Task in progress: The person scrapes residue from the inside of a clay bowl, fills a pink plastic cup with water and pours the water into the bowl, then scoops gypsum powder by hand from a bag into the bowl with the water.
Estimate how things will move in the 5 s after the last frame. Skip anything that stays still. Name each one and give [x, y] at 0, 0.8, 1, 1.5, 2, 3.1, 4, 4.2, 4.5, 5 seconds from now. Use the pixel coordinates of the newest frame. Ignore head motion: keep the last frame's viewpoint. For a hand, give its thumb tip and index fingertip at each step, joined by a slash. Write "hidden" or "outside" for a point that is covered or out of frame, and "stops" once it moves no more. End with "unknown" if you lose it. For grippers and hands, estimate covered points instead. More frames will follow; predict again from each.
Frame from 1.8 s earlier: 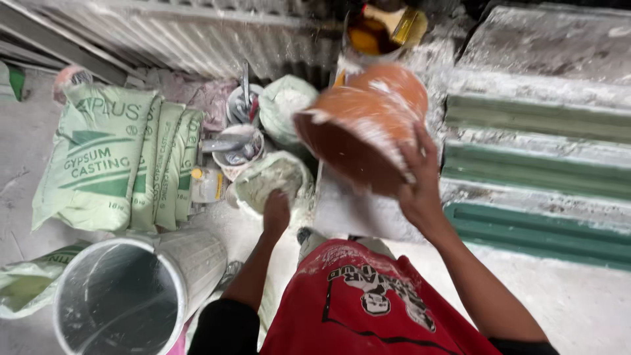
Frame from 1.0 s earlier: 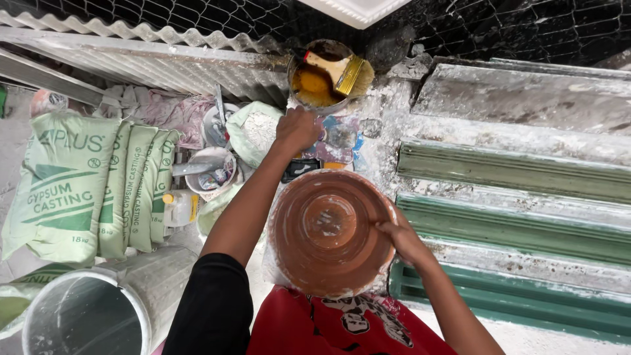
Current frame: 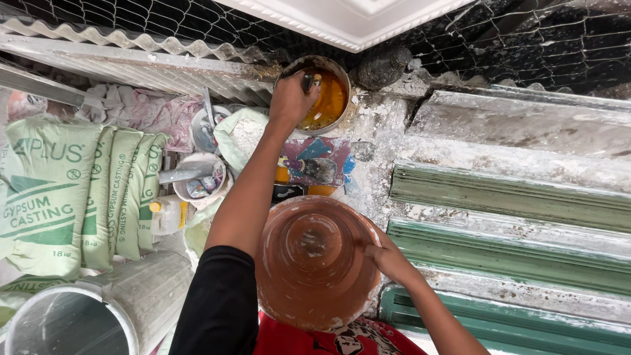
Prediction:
terracotta-colored bowl: [317, 259] [314, 252] [311, 254] [270, 269] [275, 252] [283, 250] [295, 250] [283, 255] [265, 295] [246, 317]
wide paintbrush with wooden handle: [308, 83] [219, 160] [165, 325] [217, 328] [242, 329] [224, 322] [230, 312] [234, 340] outside [234, 332]
left hand: [318, 87]/[310, 89] [219, 122]/[233, 111] [219, 217]/[231, 198] [306, 262]/[302, 249] [291, 284]/[289, 272] [270, 266]/[270, 254] [276, 272]/[277, 255] [288, 295]/[283, 277] [280, 320]/[282, 301] [294, 276]/[295, 257]
right hand: [367, 250]/[359, 219] [360, 261]/[358, 248] [355, 275]/[357, 275] [307, 323]/[313, 284] [309, 306]/[324, 274] [311, 303]/[332, 269] [314, 308]/[343, 276] [307, 305]/[333, 277] [301, 315]/[322, 272] [256, 317]/[265, 272]

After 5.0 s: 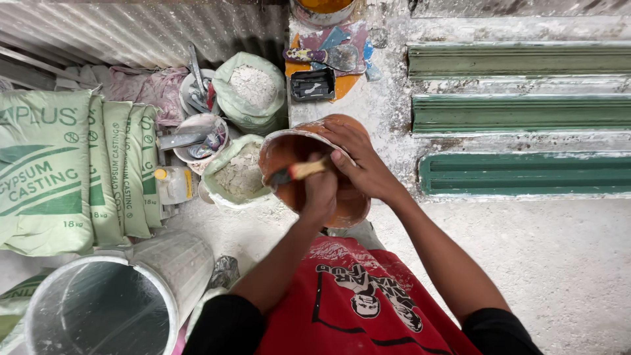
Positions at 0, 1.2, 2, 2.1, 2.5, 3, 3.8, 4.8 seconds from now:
terracotta-colored bowl: [317, 171] [315, 164] [316, 160] [310, 155] [316, 154] [307, 160] [363, 163] [508, 248]
wide paintbrush with wooden handle: [315, 167] [326, 159] [302, 157] [299, 155] [288, 148] [293, 155] [338, 50] outside
left hand: [338, 162]/[333, 151] [322, 149]/[323, 147] [295, 151]/[307, 138] [297, 142]/[295, 134] [287, 157]/[301, 122] [332, 158]/[329, 157] [351, 64]/[347, 64] [515, 152]/[513, 152]
right hand: [331, 156]/[323, 131] [309, 115]/[303, 105] [310, 103]/[301, 100] [311, 106]/[306, 99] [313, 99]/[306, 100] [305, 112]/[301, 104] [405, 167]/[416, 156] [515, 295]/[518, 283]

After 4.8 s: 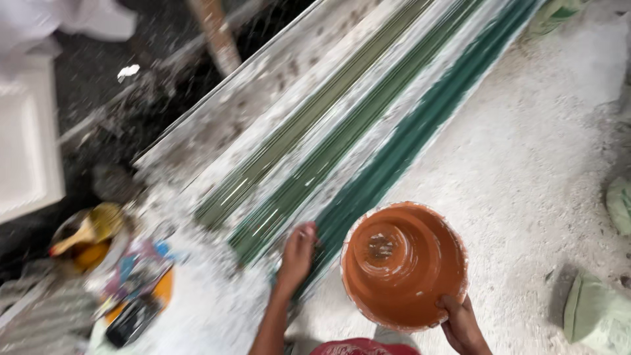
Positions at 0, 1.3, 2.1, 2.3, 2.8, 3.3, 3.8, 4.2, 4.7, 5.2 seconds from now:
terracotta-colored bowl: [403, 265] outside outside outside outside outside outside outside outside outside
left hand: [310, 228]/[315, 223] outside/[623, 21] outside outside outside outside outside outside outside outside
right hand: [440, 301]/[436, 283] outside outside outside outside outside outside outside outside outside

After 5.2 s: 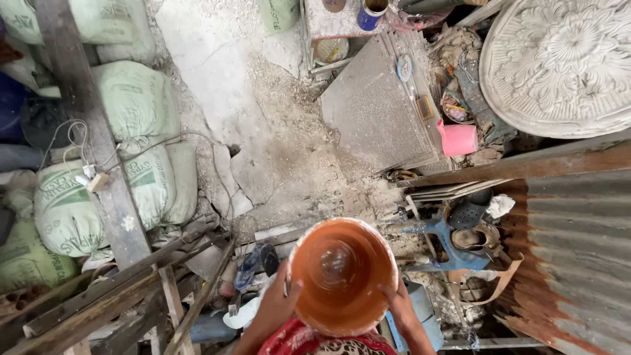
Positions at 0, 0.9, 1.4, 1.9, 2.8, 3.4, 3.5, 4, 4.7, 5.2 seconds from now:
terracotta-colored bowl: [341, 275] [319, 186] [314, 170] stops
pink plastic cup: [458, 140] [458, 140] [455, 150] [452, 160] [387, 210] [389, 206] stops
left hand: [299, 281]/[287, 258] [303, 204]/[295, 200] [325, 189]/[320, 191] [442, 144]/[458, 141] [371, 213]/[365, 216] [372, 210]/[368, 214] stops
right hand: [382, 285]/[385, 268] [361, 233]/[361, 232] [343, 211]/[345, 206] [396, 221]/[402, 215] [394, 206]/[398, 204] [395, 210]/[398, 205] [395, 210]/[398, 205] [400, 210]/[401, 206] [402, 216]/[401, 208] [402, 216]/[401, 208]

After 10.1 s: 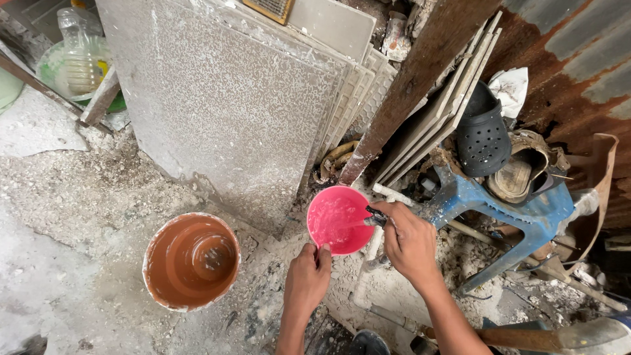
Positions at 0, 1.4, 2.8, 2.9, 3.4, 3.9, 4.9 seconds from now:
right hand: [393, 220]/[376, 207] [407, 217]/[408, 220] [389, 208]/[378, 201] [390, 210]/[377, 202] [396, 212]/[380, 204] stops

